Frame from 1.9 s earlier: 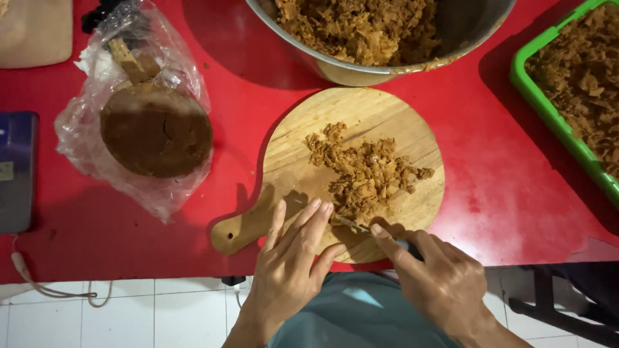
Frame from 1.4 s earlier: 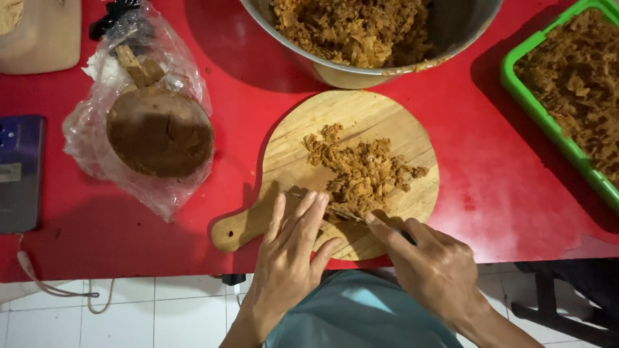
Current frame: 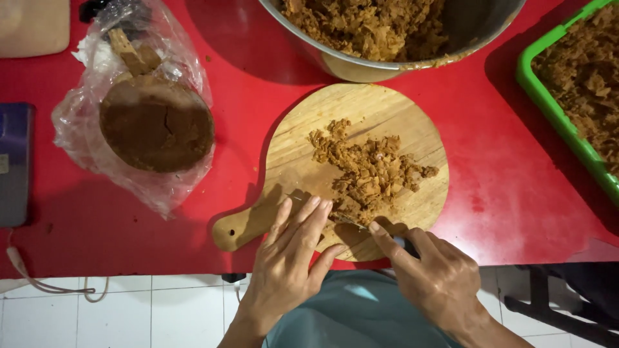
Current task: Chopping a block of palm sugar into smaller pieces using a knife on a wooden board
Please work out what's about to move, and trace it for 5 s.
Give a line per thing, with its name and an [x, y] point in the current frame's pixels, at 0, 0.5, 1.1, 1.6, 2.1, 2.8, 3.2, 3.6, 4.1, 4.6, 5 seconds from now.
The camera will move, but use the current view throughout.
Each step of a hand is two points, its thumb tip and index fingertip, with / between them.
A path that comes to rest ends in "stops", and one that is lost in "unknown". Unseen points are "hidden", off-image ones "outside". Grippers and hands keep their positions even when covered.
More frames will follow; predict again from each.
black-handled kitchen knife: [368, 229] [370, 226] [363, 229] [369, 227] [367, 225] [387, 201] [391, 208] [379, 210] [369, 218] [386, 200] [393, 206]
left hand: [341, 242]/[325, 208] [342, 244]/[327, 208] [336, 243]/[319, 208] [342, 243]/[324, 210] [347, 243]/[329, 206] [343, 245]/[325, 215] [357, 236]/[338, 199] [356, 234]/[334, 185] [343, 237]/[319, 194] [374, 230]/[348, 169] [381, 238]/[355, 184]
right hand: [406, 238]/[375, 230] [407, 236]/[375, 226] [394, 241]/[367, 229] [403, 239]/[375, 231] [409, 234]/[373, 223] [408, 224]/[400, 200] [419, 221]/[403, 207] [423, 227]/[384, 208] [404, 229]/[374, 217] [431, 217]/[392, 200] [439, 228]/[402, 209]

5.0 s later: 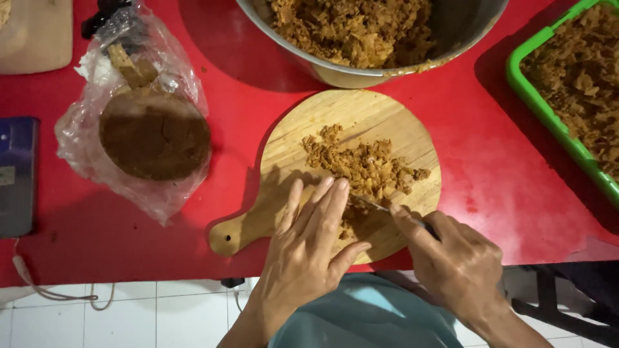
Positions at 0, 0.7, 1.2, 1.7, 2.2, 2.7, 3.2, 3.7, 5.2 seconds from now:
black-handled kitchen knife: [387, 210] [368, 211] [367, 202] [375, 198] [389, 198] [389, 198] [382, 211] [380, 209] [384, 189]
left hand: [373, 241]/[344, 189] [348, 230]/[318, 180] [351, 225]/[322, 173] [359, 219]/[331, 162] [365, 218]/[343, 171] [370, 222]/[347, 169] [365, 237]/[337, 185] [371, 234]/[337, 181] [261, 251]/[247, 203]
right hand: [432, 231]/[395, 213] [405, 228]/[376, 212] [412, 227]/[376, 202] [415, 217]/[384, 199] [434, 213]/[401, 203] [434, 212]/[399, 201] [424, 225]/[392, 212] [419, 234]/[387, 209] [412, 216]/[406, 195]

